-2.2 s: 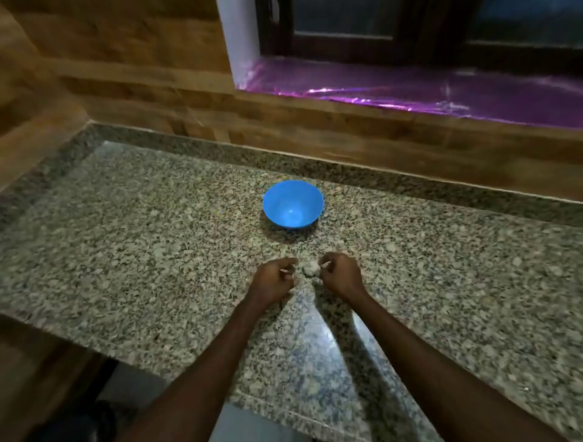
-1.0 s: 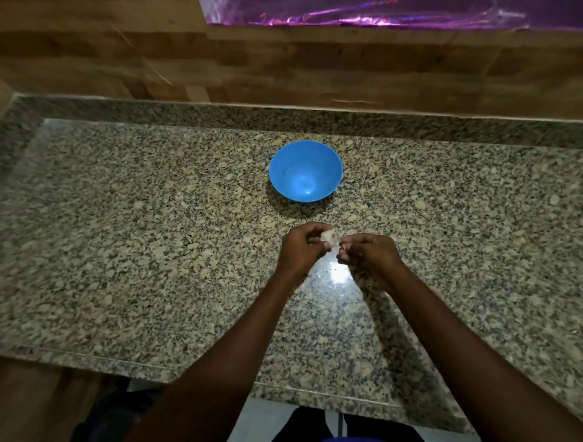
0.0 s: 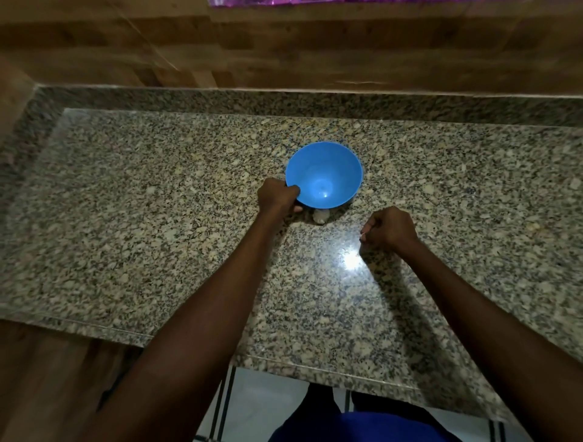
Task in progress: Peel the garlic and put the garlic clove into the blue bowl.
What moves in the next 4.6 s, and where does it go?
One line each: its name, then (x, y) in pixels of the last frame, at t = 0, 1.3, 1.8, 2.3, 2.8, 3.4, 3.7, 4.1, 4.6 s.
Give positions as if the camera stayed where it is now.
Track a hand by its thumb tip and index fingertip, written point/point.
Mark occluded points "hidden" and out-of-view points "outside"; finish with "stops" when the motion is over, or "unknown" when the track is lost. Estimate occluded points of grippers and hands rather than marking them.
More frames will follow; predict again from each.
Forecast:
white garlic bulb: (321, 216) (321, 216) (318, 228) (319, 235) hidden hidden hidden hidden hidden
garlic clove: hidden hidden hidden (364, 236) (365, 246) (366, 245) (369, 248) stops
left hand: (297, 190)/(295, 195) (328, 231)/(311, 225) (322, 233)/(310, 221) (322, 245)/(310, 229) (357, 245)/(360, 241) (360, 243)/(362, 241) (361, 245)/(364, 243) (357, 245)/(362, 243) (360, 244)/(371, 246)
right hand: (365, 239)/(366, 236) (371, 243)/(369, 242) (368, 237)/(370, 242) (370, 235)/(366, 238) (367, 246)/(367, 255) (374, 245)/(370, 261) (373, 249)/(371, 263) (371, 248)/(368, 266) (375, 257)/(378, 269)

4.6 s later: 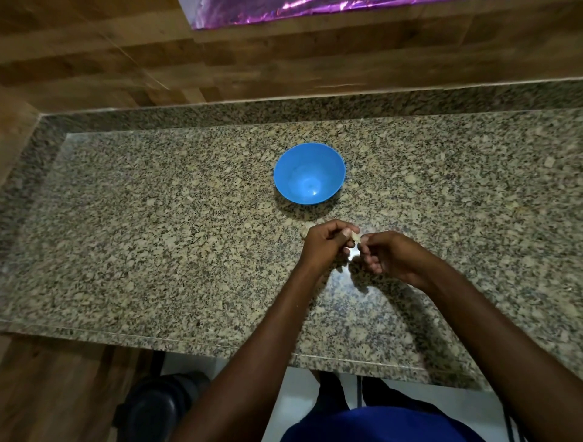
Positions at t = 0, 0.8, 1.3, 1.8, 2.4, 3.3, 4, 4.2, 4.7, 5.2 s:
garlic clove: (355, 237) (362, 244) (363, 249) (360, 247) (360, 241) (360, 242) (360, 245) (352, 237) (349, 231) hidden
papery garlic skin: hidden hidden hidden hidden hidden hidden hidden (365, 246) (366, 248) (387, 260)
left hand: (347, 233)/(356, 234) (361, 249)/(360, 244) (359, 250)/(362, 246) (357, 250)/(358, 244) (354, 245)/(358, 238) (353, 243)/(359, 240) (356, 247)/(358, 242) (344, 236)/(352, 235) (335, 231)/(344, 222) (357, 263)/(363, 262)
right hand: (360, 244)/(363, 255) (365, 248)/(367, 248) (368, 247)/(368, 250) (365, 251)/(364, 252) (370, 247)/(364, 249) (366, 246)/(367, 248) (366, 251)/(365, 252) (368, 250)/(366, 248) (370, 254)/(370, 255) (389, 266)/(387, 264)

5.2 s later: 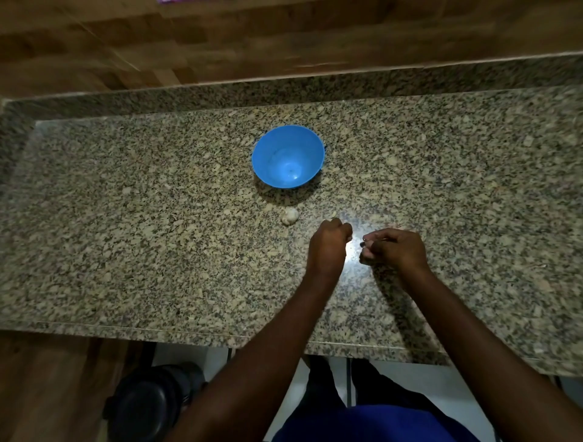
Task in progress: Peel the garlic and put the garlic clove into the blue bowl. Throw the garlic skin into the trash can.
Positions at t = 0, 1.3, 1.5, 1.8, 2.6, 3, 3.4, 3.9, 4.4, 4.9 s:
garlic clove: hidden hidden hidden hidden hidden hidden hidden hidden (335, 212) (296, 169)
papery garlic skin: (366, 242) outside outside outside hidden hidden hidden hidden hidden hidden
left hand: (338, 247)/(343, 245) outside outside outside (114, 441)/(115, 436) outside (16, 407)/(23, 403) (264, 267)/(272, 267) (311, 250)/(313, 238) (268, 227)/(276, 223)
right hand: (369, 248)/(366, 246) outside outside outside (131, 415)/(129, 415) (72, 429)/(71, 436) (47, 385)/(46, 395) (319, 258)/(313, 267) (335, 223)/(332, 218) (286, 165)/(286, 167)

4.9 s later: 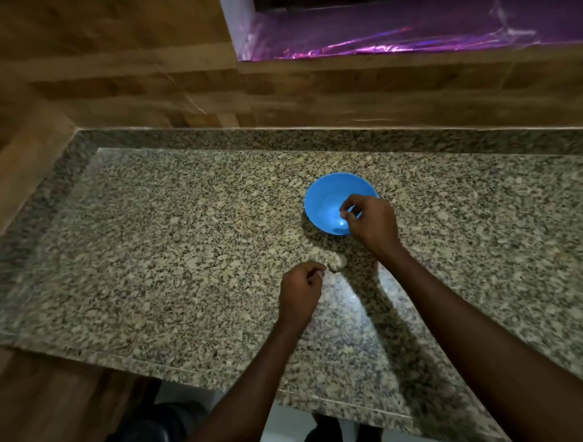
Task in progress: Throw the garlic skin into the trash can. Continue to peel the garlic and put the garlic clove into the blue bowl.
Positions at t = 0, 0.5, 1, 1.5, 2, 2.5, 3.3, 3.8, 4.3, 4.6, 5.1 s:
white garlic bulb: (338, 262) (339, 261) (346, 272) (346, 260) (340, 263) stops
garlic clove: (344, 215) (330, 216) stops
garlic clove: hidden hidden hidden (369, 273) (380, 285) (379, 290) (385, 289) (389, 289) (383, 293) (379, 295) (385, 290)
left hand: (316, 273)/(324, 269) (336, 271)/(335, 254) (340, 286)/(340, 264) (347, 275)/(347, 255) (329, 297)/(334, 284) (361, 307)/(364, 284) (360, 305)/(365, 281) (360, 308)/(361, 280) (361, 308)/(360, 277) (369, 294)/(369, 282) (390, 288)/(385, 287)
right hand: (342, 213)/(342, 215) (357, 269)/(355, 268) (352, 279)/(351, 273) (373, 279)/(368, 274) (386, 283)/(386, 287) (379, 291)/(382, 289) (373, 269)/(378, 263) (390, 293)/(396, 291) (393, 281)/(400, 280) (382, 291)/(386, 295) (388, 284)/(390, 299)

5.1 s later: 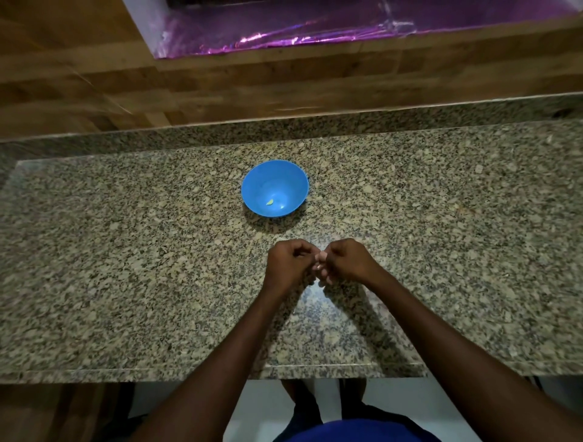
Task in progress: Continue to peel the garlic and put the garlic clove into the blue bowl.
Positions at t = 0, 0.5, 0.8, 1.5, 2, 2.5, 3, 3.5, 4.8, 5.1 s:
garlic clove: (318, 259) (322, 248) (325, 251) (323, 258) (323, 258) (320, 275) (303, 286) (285, 297) (335, 248) (331, 245)
left hand: (321, 256)/(317, 256) (315, 248)/(316, 246) (314, 251)/(314, 248) (306, 257)/(311, 253) (316, 260)/(317, 258) (301, 265)/(311, 260) (269, 283)/(272, 281) (277, 300)/(278, 300) (331, 251)/(331, 246) (327, 250)/(329, 242)
right hand: (320, 254)/(323, 267) (326, 247)/(325, 266) (330, 251)/(326, 265) (326, 254)/(322, 266) (326, 256)/(326, 272) (333, 271)/(327, 278) (300, 281)/(296, 287) (289, 293)/(292, 301) (345, 252)/(341, 262) (347, 250)/(349, 254)

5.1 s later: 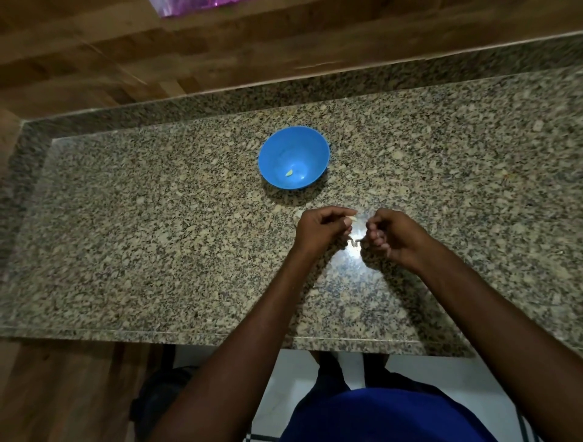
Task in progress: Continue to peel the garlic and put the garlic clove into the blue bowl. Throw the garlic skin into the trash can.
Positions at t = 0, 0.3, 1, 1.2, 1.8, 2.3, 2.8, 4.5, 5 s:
garlic clove: (353, 219) (348, 222) (363, 204) (363, 204) (363, 204) (363, 204) hidden hidden hidden
papery garlic skin: (354, 242) (354, 242) (354, 242) (354, 242) (373, 245) (307, 268) (106, 410) hidden hidden
left hand: (348, 223)/(351, 215) (343, 224)/(345, 224) (331, 212)/(344, 206) (348, 227)/(353, 227) (340, 243)/(344, 246) (283, 279)/(285, 277) (100, 420)/(99, 415) outside outside
right hand: (371, 224)/(373, 229) (371, 233)/(368, 242) (384, 237)/(381, 237) (367, 241)/(369, 232) (378, 242)/(371, 241) (309, 266)/(305, 268) (128, 385)/(114, 400) (156, 408)/(151, 411) (77, 435)/outside

